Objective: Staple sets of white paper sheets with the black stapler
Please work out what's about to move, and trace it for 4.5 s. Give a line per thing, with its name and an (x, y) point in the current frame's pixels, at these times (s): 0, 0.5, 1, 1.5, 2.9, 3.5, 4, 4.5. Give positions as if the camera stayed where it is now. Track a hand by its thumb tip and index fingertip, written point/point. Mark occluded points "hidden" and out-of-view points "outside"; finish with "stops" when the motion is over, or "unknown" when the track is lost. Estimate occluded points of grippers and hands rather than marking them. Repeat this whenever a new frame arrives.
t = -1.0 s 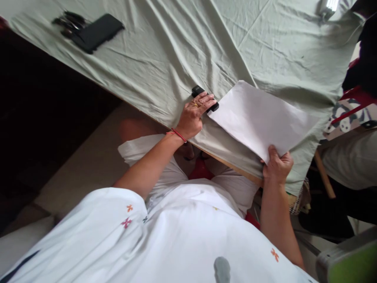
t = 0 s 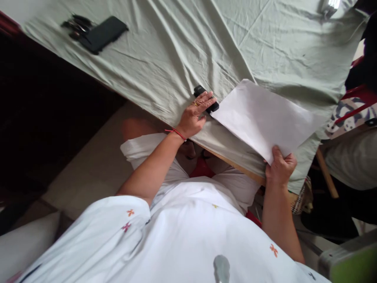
stack of white paper sheets: (265, 120) (252, 128) (249, 126) (253, 122) (257, 119) stops
left hand: (208, 115)/(217, 100) (210, 113)/(208, 121) (212, 117)/(201, 125) (212, 120)/(198, 125) (211, 117)/(199, 124) (212, 123)/(206, 124) (212, 117)/(197, 124) (211, 119)/(199, 123)

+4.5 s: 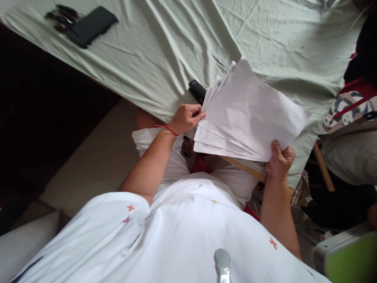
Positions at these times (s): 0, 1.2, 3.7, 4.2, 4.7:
stack of white paper sheets: (252, 114) (257, 112) (260, 145) (272, 117) (284, 126)
left hand: (207, 114)/(194, 119) (207, 122)/(205, 119) (220, 124)/(220, 121) (216, 129)/(214, 123) (218, 122)/(209, 124)

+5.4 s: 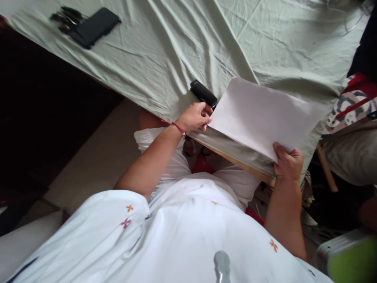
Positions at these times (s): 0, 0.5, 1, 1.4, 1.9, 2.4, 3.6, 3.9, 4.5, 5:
stack of white paper sheets: (265, 118) (262, 117) (265, 113) (264, 114) (264, 114) (264, 115) (254, 133) (257, 129) stops
left hand: (212, 121)/(213, 116) (208, 112)/(205, 104) (202, 106)/(204, 92) (202, 106)/(214, 94) (204, 109)/(215, 98) (203, 111)/(214, 100) (215, 124)/(210, 132) (214, 130)/(213, 130) (215, 126)/(210, 131) (214, 129)/(210, 133)
right hand: (275, 143)/(280, 142) (270, 142)/(275, 141) (269, 140)/(272, 142) (268, 140)/(272, 139) (268, 140)/(272, 140) (267, 139)/(269, 141) (276, 156)/(276, 154) unknown

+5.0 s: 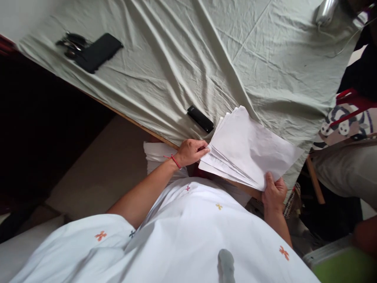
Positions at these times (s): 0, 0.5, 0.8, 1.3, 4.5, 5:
stack of white paper sheets: (250, 149) (249, 151) (252, 150) (252, 150) (239, 153) (247, 153)
left hand: (209, 150)/(206, 152) (207, 148)/(203, 153) (208, 148)/(203, 153) (208, 137)/(208, 142) (218, 141)/(216, 150) (209, 146)/(205, 148)
right hand: (268, 173)/(269, 171) (271, 171)/(270, 170) (273, 170)/(270, 172) (270, 171)/(268, 172) (258, 168)/(259, 169) (265, 169)/(265, 168)

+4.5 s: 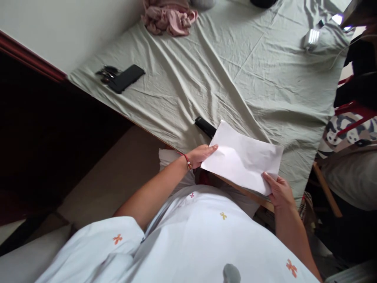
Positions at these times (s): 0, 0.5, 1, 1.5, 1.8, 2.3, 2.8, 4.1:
stack of white paper sheets: (243, 158) (251, 157) (253, 154) (258, 148) (260, 143) (258, 141) stops
black stapler: (206, 127) (206, 127) (206, 127) (206, 127) (208, 127) (201, 131) (203, 132) (198, 130)
left hand: (223, 146)/(221, 155) (214, 151)/(211, 154) (209, 151)/(208, 152) (198, 138)/(201, 134) (203, 131)/(215, 122) (197, 133)/(206, 129) (218, 116)/(222, 113) (221, 124)/(222, 110)
right hand: (262, 172)/(264, 174) (268, 172)/(270, 173) (268, 172)/(271, 173) (271, 164)/(274, 166) (271, 160)/(274, 162) (269, 158)/(273, 159) (267, 157)/(271, 156) (263, 159)/(266, 160)

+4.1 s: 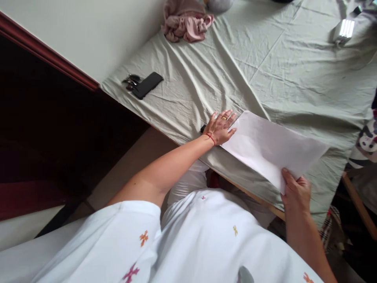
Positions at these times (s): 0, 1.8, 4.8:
stack of white paper sheets: (272, 148) (284, 160) (284, 160)
black smartphone: (148, 85) (162, 93) (158, 98)
left hand: (235, 128)/(236, 114) (165, 106)/(157, 83) (173, 130)/(175, 132)
right hand: (281, 167)/(285, 167) (288, 179)/(292, 180) (287, 181)/(291, 184)

